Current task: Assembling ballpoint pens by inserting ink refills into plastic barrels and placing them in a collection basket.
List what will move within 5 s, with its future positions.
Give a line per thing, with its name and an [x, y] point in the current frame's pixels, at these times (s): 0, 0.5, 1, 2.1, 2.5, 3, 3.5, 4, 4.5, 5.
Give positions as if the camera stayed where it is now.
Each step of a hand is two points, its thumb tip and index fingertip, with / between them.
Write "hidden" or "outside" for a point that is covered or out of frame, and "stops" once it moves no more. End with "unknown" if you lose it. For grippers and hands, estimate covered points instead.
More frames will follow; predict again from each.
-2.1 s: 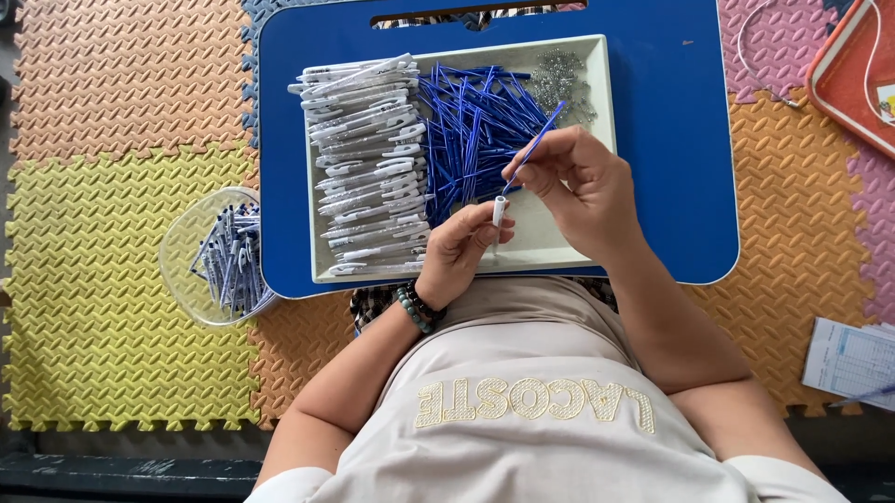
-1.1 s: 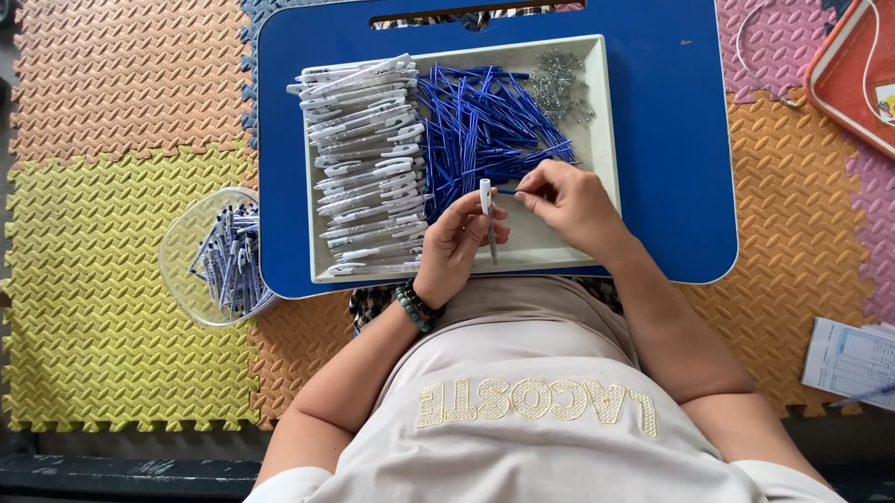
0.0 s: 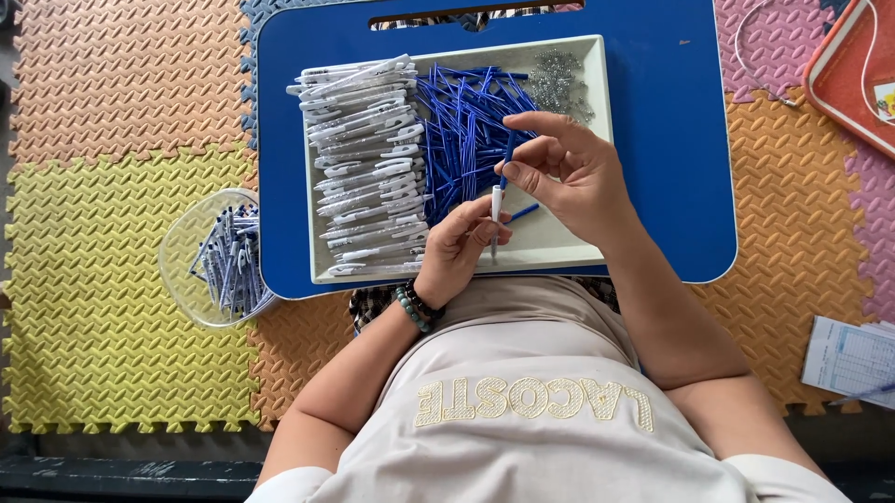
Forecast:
white pen barrel: [495, 221] [493, 220] [494, 218] [500, 202] [502, 204] [502, 205] [504, 206] [503, 204] [499, 200] [491, 197]
right hand: [511, 172]/[510, 123] [501, 165]/[501, 141] [500, 160]/[503, 150] [514, 153]/[518, 158] [517, 154]/[524, 161] [520, 151]/[533, 168] [521, 159]/[523, 168] [524, 159]/[518, 162] [520, 155]/[520, 150] [528, 150]/[516, 164]

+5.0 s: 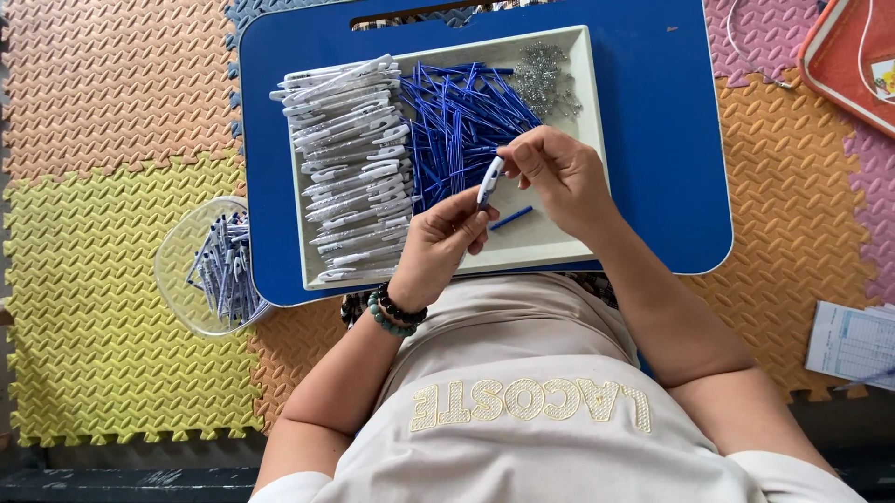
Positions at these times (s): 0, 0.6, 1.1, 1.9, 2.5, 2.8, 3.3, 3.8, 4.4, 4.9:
white pen barrel: [484, 196] [270, 196] [352, 188] [455, 220] [467, 219] stops
left hand: [482, 217]/[485, 186] [278, 220]/[267, 200] [349, 205]/[359, 186] [445, 213]/[464, 203] [458, 217]/[477, 213] [456, 221]/[476, 217] [456, 220]/[475, 214] [456, 217]/[475, 210] [447, 208]/[471, 206] [452, 213]/[474, 208]
right hand: [517, 148]/[506, 162] [582, 103]/[577, 94] [572, 106]/[571, 98] [478, 167]/[466, 166] [496, 130]/[494, 142] [482, 171]/[487, 168] [483, 173]/[482, 167] [487, 160]/[484, 167] [476, 154]/[478, 154] [481, 156]/[495, 170]

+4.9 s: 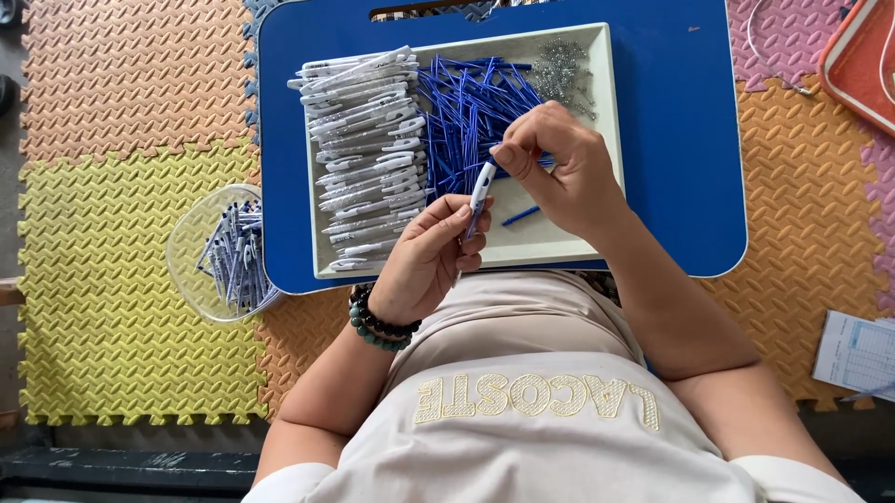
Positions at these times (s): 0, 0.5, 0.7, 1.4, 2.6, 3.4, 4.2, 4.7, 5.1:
white pen barrel: [474, 211] [465, 205] [473, 210] [469, 209] [302, 176] [244, 215] hidden hidden hidden
white pen barrel: hidden hidden hidden hidden hidden hidden [398, 220] [478, 214] [501, 210]
small metal spring: hidden hidden hidden hidden hidden hidden [602, 98] [560, 127] [504, 196]
left hand: [462, 207]/[484, 202] [455, 202]/[474, 199] [463, 207]/[482, 207] [457, 207]/[483, 200] [283, 175]/[281, 143] [254, 209]/[251, 196] [375, 242]/[369, 222] [479, 213]/[464, 171] [508, 226]/[498, 196]
right hand: [494, 149]/[507, 164] [527, 122]/[513, 132] [501, 142]/[496, 157] [496, 150]/[491, 152] [605, 102]/[601, 95] [579, 114]/[580, 104] [602, 97]/[597, 86] [562, 122]/[568, 121] [506, 198]/[510, 190]

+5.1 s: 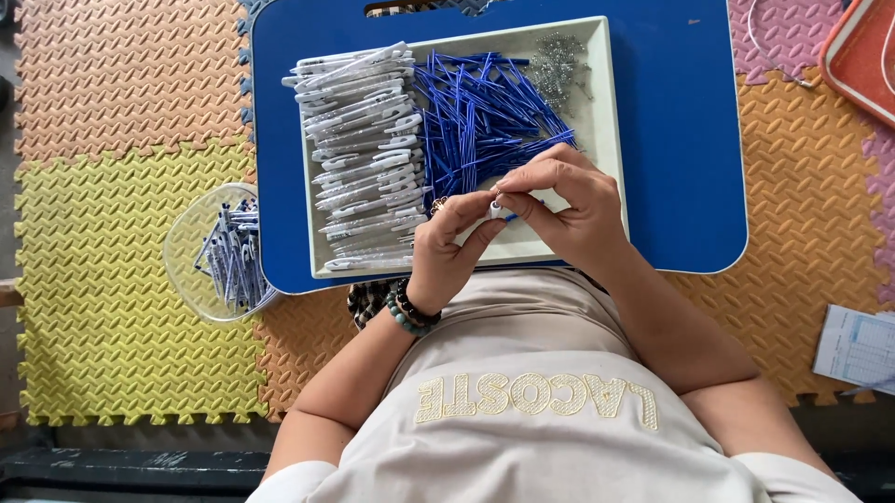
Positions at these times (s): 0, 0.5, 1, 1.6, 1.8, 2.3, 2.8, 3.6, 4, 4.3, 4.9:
white pen barrel: [495, 208] [482, 207] [477, 210] [486, 211] [486, 210] [488, 212] [475, 211] stops
thin blue ink refill: hidden hidden hidden [499, 181] [497, 185] [499, 186] [515, 174] [524, 170] [535, 169] [527, 157] [538, 143]
left hand: [502, 224]/[491, 195] [494, 218]/[491, 190] [487, 224]/[486, 198] [493, 222]/[489, 187] [492, 223]/[488, 187] [493, 226]/[484, 189] [486, 228]/[455, 177] [480, 227]/[451, 177] [480, 228]/[452, 178] [479, 227]/[448, 176] [485, 227]/[462, 178]
right hand: [499, 197]/[502, 189] [496, 148]/[495, 146] [480, 154]/[485, 152] [500, 178]/[499, 139] [498, 180]/[498, 153] [498, 187]/[498, 152] [519, 168]/[515, 118] [526, 149]/[532, 110] [534, 135]/[541, 92] [527, 151]/[537, 100] [532, 156]/[534, 118]

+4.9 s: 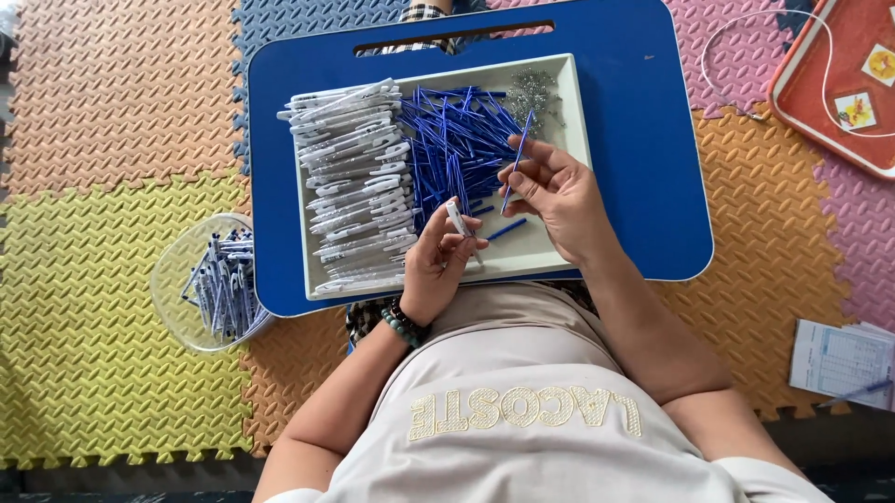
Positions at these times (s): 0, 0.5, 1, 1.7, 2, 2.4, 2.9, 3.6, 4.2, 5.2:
white pen barrel: [463, 228] [476, 226] [474, 227] [475, 220] [476, 221] [478, 223] [471, 214] stops
thin blue ink refill: [517, 162] [525, 161] [477, 194] hidden hidden hidden hidden hidden hidden hidden
short blue pen plunger: [506, 229] [506, 229] [506, 229] [526, 184] [519, 177] [484, 190] [485, 169] [495, 166] [500, 173] hidden
left hand: [469, 241]/[447, 195] [476, 241]/[471, 207] stops
right hand: [512, 174]/[513, 139] [512, 175]/[513, 158] [477, 210]/[466, 196] [524, 192]/[532, 180] [511, 176]/[512, 158] [486, 186]/[467, 155] [485, 152]/[496, 151] [503, 149]/[497, 139] [508, 164]/[500, 159] [501, 181]/[495, 180]

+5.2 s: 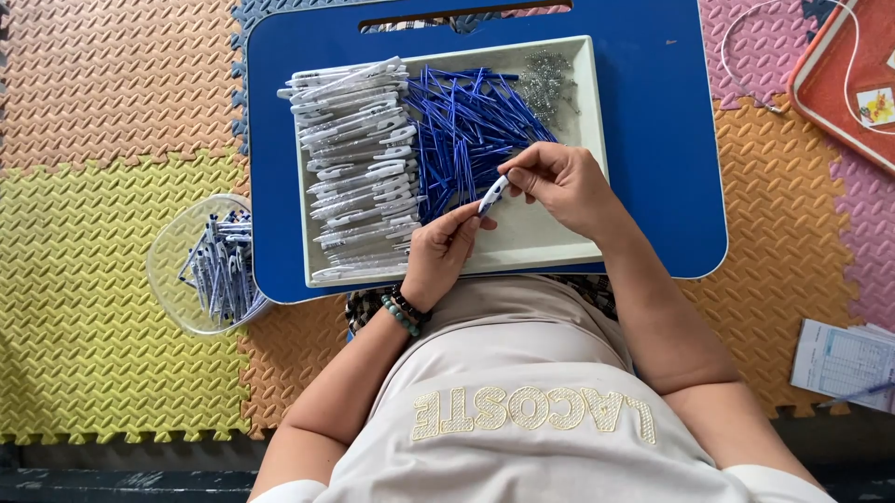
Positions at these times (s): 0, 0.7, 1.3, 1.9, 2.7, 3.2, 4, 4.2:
white pen barrel: [485, 205] [460, 195] [255, 182] hidden hidden hidden hidden hidden
white pen barrel: hidden hidden [373, 270] [373, 270] [381, 258] [393, 233] [493, 199] [499, 196]
thin blue ink refill: hidden hidden hidden hidden hidden [510, 153] [543, 136] [541, 136]
left hand: [471, 219]/[482, 199] [457, 207]/[452, 167] [289, 205]/[234, 176] [213, 256]/[171, 227] [352, 265]/[355, 255] [368, 254]/[342, 223] [494, 212]/[490, 186] [500, 223]/[497, 194]
right hand: [512, 172]/[505, 171] [537, 152]/[531, 146] [467, 206]/[478, 202] [484, 187]/[488, 184] [500, 186]/[501, 183] [507, 169]/[509, 155] [538, 139]/[542, 130] [535, 150]/[578, 89]

